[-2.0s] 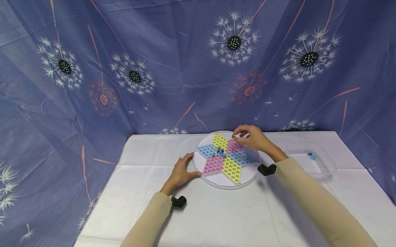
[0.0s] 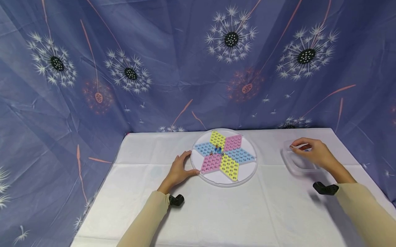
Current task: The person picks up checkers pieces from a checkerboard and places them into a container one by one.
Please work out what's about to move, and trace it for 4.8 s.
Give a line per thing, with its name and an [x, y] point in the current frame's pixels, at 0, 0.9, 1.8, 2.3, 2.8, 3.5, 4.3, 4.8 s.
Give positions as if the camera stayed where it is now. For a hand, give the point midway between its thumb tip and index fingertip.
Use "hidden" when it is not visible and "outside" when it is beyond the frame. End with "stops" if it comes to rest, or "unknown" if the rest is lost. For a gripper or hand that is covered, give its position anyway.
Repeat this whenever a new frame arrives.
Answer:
right hand: [295, 147] [295, 151] [296, 148] [297, 148] [297, 141] [287, 136] [274, 134] [260, 133]

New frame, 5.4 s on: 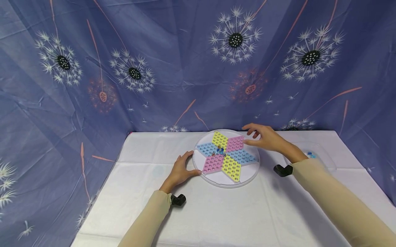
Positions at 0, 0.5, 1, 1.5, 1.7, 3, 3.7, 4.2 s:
right hand: [247, 136] [239, 139] [230, 147] [227, 152] [228, 153] [228, 157] [228, 157] [230, 154]

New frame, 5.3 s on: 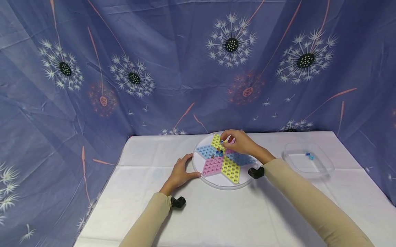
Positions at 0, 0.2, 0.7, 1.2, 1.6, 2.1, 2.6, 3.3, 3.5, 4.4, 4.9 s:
blue glass marble: [221, 141] [221, 141] [224, 141] [232, 141] [243, 139] [257, 138] [275, 139] [294, 145] [294, 146] [294, 153] [293, 154]
right hand: [225, 143] [225, 143] [228, 143] [236, 143] [246, 141] [261, 140] [278, 141] [296, 147] [297, 148] [297, 156] [297, 157]

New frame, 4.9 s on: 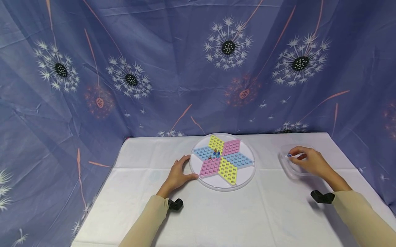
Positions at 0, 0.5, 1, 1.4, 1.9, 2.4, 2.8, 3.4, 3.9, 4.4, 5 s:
blue glass marble: [289, 155] [288, 163] stops
right hand: [293, 158] [292, 155] [292, 153] [288, 149] [281, 142] [270, 137] [263, 135] [242, 135] [228, 138] [221, 144] [221, 152]

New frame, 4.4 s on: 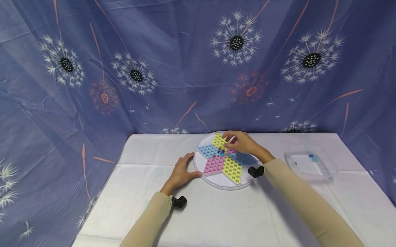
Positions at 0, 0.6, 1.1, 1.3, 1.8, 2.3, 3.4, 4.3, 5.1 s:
blue glass marble: [223, 151] [223, 151] [222, 151] [222, 151] [222, 151] [223, 150] [225, 137] [238, 137] [281, 140]
right hand: [227, 143] [226, 151] [227, 153] [226, 152] [227, 153] [227, 152] [229, 139] [242, 139] [284, 141]

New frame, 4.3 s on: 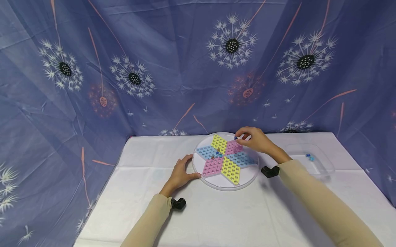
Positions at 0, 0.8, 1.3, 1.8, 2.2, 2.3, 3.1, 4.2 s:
blue glass marble: [236, 138] [277, 140] [293, 144] [294, 146] [294, 151] [294, 152] [292, 155] [298, 168]
right hand: [240, 140] [281, 141] [297, 145] [299, 148] [298, 153] [298, 154] [298, 154] [293, 149]

